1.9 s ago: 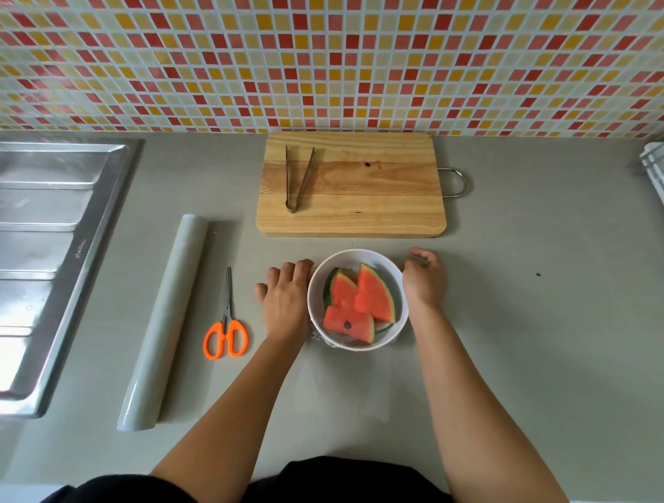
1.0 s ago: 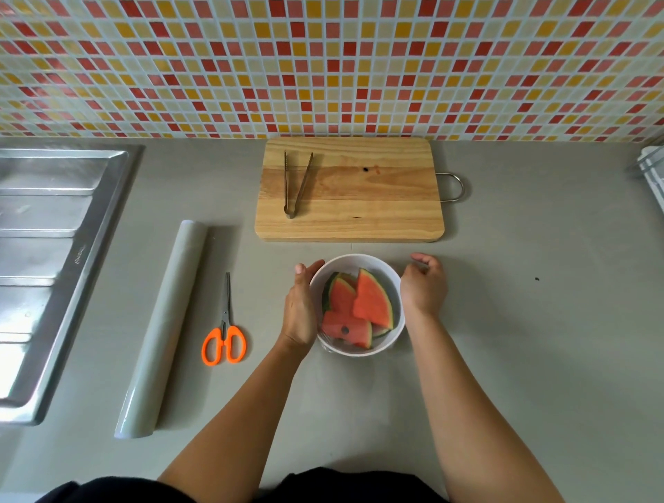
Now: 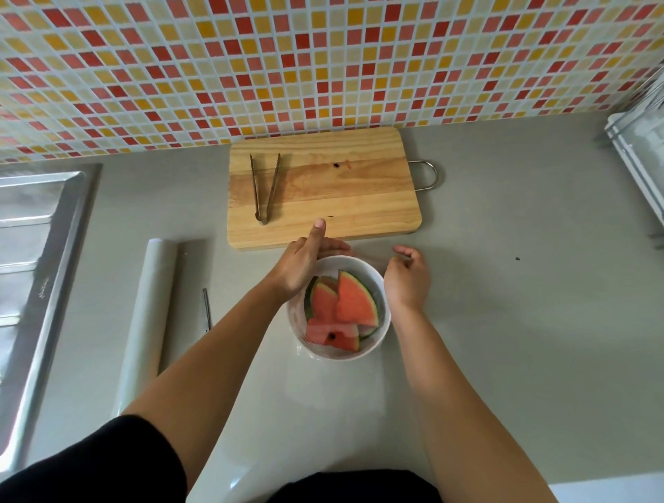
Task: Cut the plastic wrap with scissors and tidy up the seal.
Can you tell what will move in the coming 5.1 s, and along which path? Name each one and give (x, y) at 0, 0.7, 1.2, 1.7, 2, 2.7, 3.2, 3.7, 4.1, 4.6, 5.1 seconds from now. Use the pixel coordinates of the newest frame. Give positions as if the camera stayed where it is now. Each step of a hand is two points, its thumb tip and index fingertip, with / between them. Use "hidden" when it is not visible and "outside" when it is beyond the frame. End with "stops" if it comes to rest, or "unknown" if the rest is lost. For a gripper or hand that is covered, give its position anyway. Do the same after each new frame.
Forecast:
left hand: (321, 216)/(353, 251) (310, 235)/(343, 250) (310, 235)/(341, 252) (290, 229)/(324, 239) (294, 244)/(336, 251) (271, 263)/(308, 257) (284, 249)/(320, 247) (276, 247)/(313, 251) (295, 238)/(333, 247) (270, 280)/(304, 269) (255, 289)/(276, 266)
right hand: (402, 262)/(395, 247) (466, 244)/(447, 239) (379, 257)/(358, 236) (433, 256)/(410, 242) (406, 293)/(388, 265) (464, 282)/(434, 261) (394, 263)/(375, 238) (398, 250)/(388, 252) (391, 259)/(359, 249) (447, 284)/(418, 263) (438, 254)/(417, 220)

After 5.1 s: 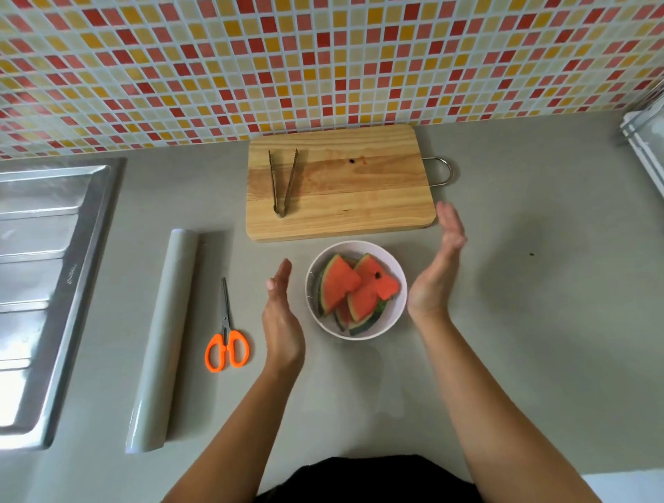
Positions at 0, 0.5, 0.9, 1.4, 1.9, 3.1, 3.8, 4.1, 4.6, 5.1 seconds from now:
white bowl of watermelon slices covered in plastic wrap: (356, 290) (356, 288) (355, 288) (352, 278) (355, 284) (350, 279) (350, 275) (339, 282) (339, 282) (332, 286)
left hand: (274, 275)/(294, 255) (301, 260)/(323, 245) (290, 265)/(324, 255) (281, 254)/(327, 248) (283, 250)/(319, 264) (286, 241)/(316, 234) (267, 251)/(320, 272) (273, 288)/(297, 276) (237, 239)/(271, 226) (276, 264)/(297, 246)
right hand: (455, 242)/(432, 212) (410, 267)/(402, 241) (438, 268)/(396, 249) (435, 246)/(381, 233) (430, 258)/(387, 247) (416, 266)/(394, 247) (418, 265)/(398, 279) (419, 234)/(398, 228) (413, 266)/(401, 260) (354, 223)/(327, 233)

